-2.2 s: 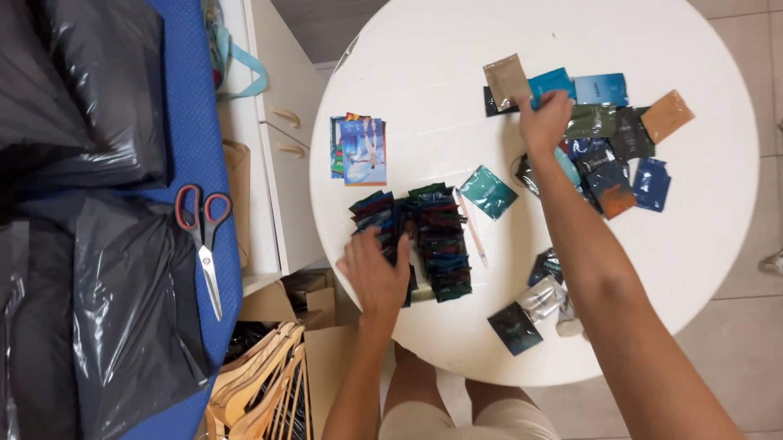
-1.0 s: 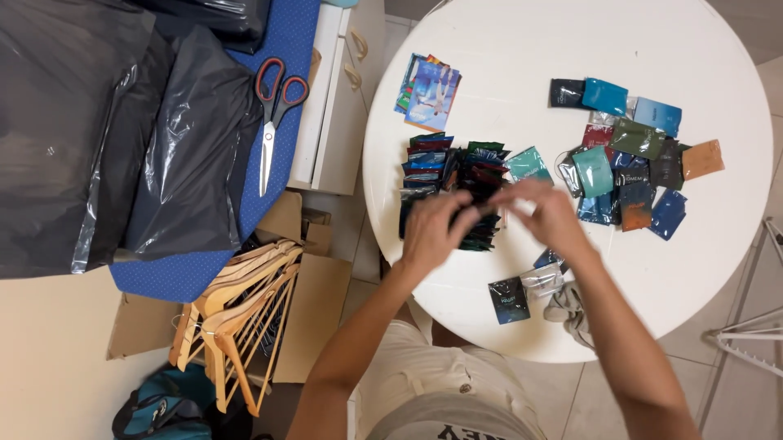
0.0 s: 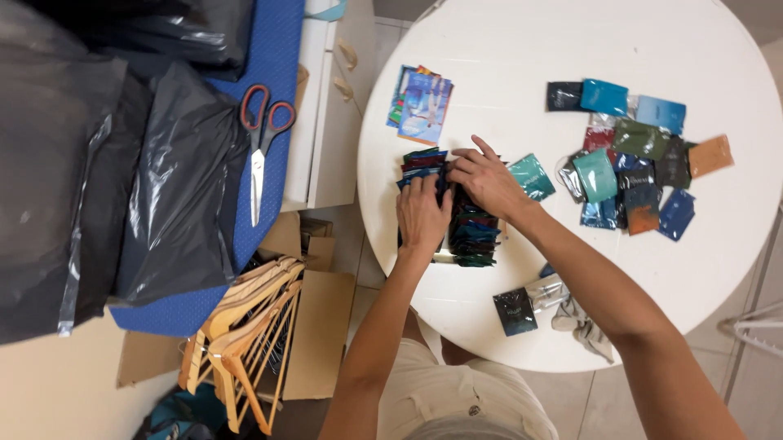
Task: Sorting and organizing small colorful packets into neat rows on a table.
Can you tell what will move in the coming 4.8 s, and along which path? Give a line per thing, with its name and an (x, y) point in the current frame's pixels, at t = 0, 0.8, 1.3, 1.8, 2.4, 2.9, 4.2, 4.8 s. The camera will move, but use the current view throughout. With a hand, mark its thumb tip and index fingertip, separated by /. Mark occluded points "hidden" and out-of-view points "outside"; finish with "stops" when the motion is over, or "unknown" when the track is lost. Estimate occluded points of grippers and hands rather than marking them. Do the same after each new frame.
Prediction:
dark blue and orange packet: (641, 208) (641, 208) (653, 205) (519, 300) (506, 243) hidden hidden hidden
black packet: (637, 180) (637, 180) (638, 188) (489, 281) (455, 242) hidden hidden hidden
navy blue packet: (675, 214) (675, 214) (675, 214) (675, 214) (675, 214) (675, 214) (687, 212) (455, 241)
left hand: (447, 195)/(436, 180) (459, 216)/(480, 160) (522, 308)/(522, 268) (485, 284)/(474, 278) (460, 249)/(450, 253) (446, 249)/(438, 251) (444, 259)/(430, 247) (443, 253)/(434, 249)
right hand: (453, 179)/(453, 178) (610, 239)/(627, 228) (619, 212)/(658, 202) (499, 318)/(521, 268) (514, 241)/(516, 246) (451, 251)/(464, 255) (670, 213)/(680, 214) (452, 252)/(465, 254)

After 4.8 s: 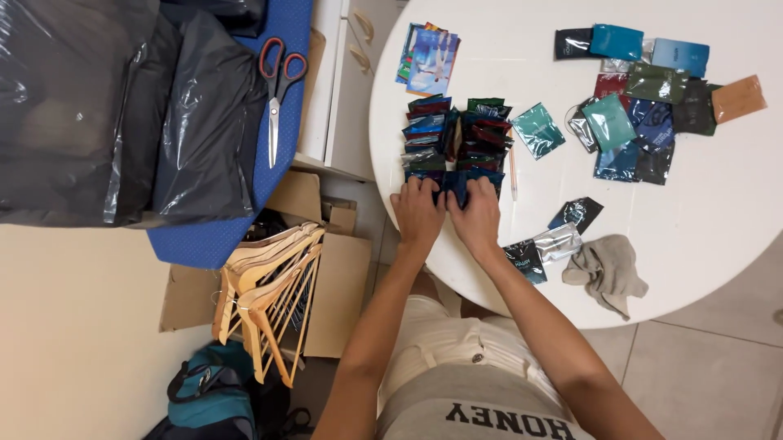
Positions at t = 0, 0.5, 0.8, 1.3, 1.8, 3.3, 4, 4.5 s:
orange packet: (738, 99) (738, 99) (738, 99) (736, 89) (741, 112) hidden (449, 183) (449, 183)
mint green packet: (608, 122) (608, 122) (608, 122) (608, 122) (608, 122) (608, 122) (621, 118) (459, 177)
left hand: (443, 197)/(434, 191) (455, 188)/(451, 164) (458, 169)/(453, 152) (459, 168)/(455, 161) (453, 156)/(450, 160) (442, 183)/(438, 170) (447, 176)/(435, 160) (439, 192)/(431, 187)
right hand: (450, 194)/(464, 197) (476, 219)/(495, 212) (611, 173)/(619, 172) (715, 116)/(718, 108) (753, 130)/(750, 121) (447, 198)/(453, 190) (603, 124)/(629, 126) (462, 172)/(454, 169)

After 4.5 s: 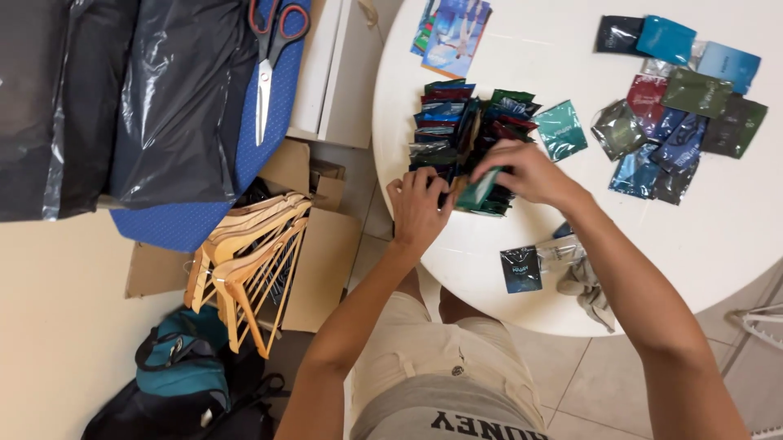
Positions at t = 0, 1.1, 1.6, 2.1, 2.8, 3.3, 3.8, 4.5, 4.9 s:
shiny dark olive packet: (618, 130) (618, 130) (619, 124) (617, 105) (528, 115) (507, 105) hidden hidden hidden
dark red packet: (647, 98) (647, 98) (647, 98) (647, 98) (647, 98) (635, 112) (566, 75) (525, 102) (525, 102)
left hand: (450, 196)/(442, 192) (496, 231)/(494, 203) (533, 113)/(540, 83) (529, 126)/(522, 112) (520, 131)/(519, 106) (516, 122)/(515, 111) (516, 119)/(517, 106) (518, 108)/(526, 80) (516, 106)/(524, 84)
right hand: (482, 183)/(473, 179) (617, 195)/(624, 186) (610, 139)/(635, 106) (605, 103)/(632, 83) (546, 111)/(546, 100) (640, 112)/(645, 76) (585, 55)/(591, 44) (683, 77)/(681, 64) (663, 105)/(713, 72)

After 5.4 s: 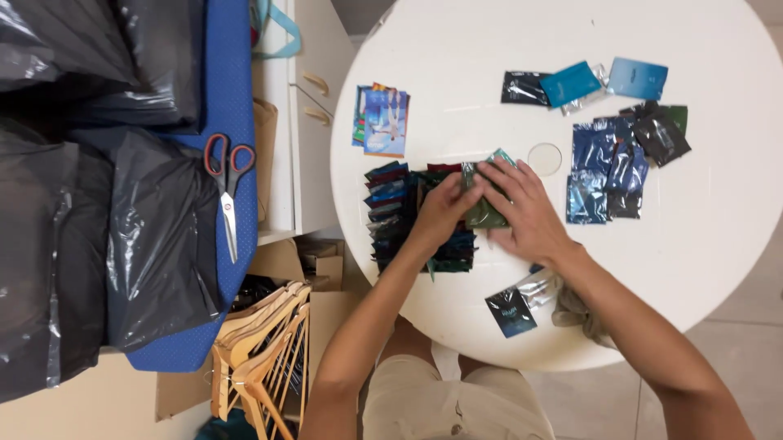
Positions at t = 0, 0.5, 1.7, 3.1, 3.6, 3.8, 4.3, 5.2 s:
olive green packet: (483, 198) (473, 115) hidden hidden hidden hidden hidden hidden
teal blue packet: (570, 84) (570, 84) (570, 81) (470, 205) (455, 225) (451, 228) (444, 231) hidden
silver packet: (586, 99) (586, 99) (586, 99) (586, 99) (586, 99) (586, 99) (586, 99) (562, 118)
left hand: (484, 185)/(486, 172) (447, 167)/(449, 156) (414, 224)/(410, 204) (451, 239)/(437, 225) (444, 249)/(442, 235) (444, 253)/(443, 236) (444, 253)/(440, 234) (452, 244)/(447, 227)
right hand: (476, 223)/(470, 179) (489, 114)/(499, 96) (560, 83)/(599, 62) (481, 208)/(489, 195) (476, 219)/(475, 216) (474, 223)/(472, 220) (551, 159)/(548, 142) (564, 142)/(572, 117)

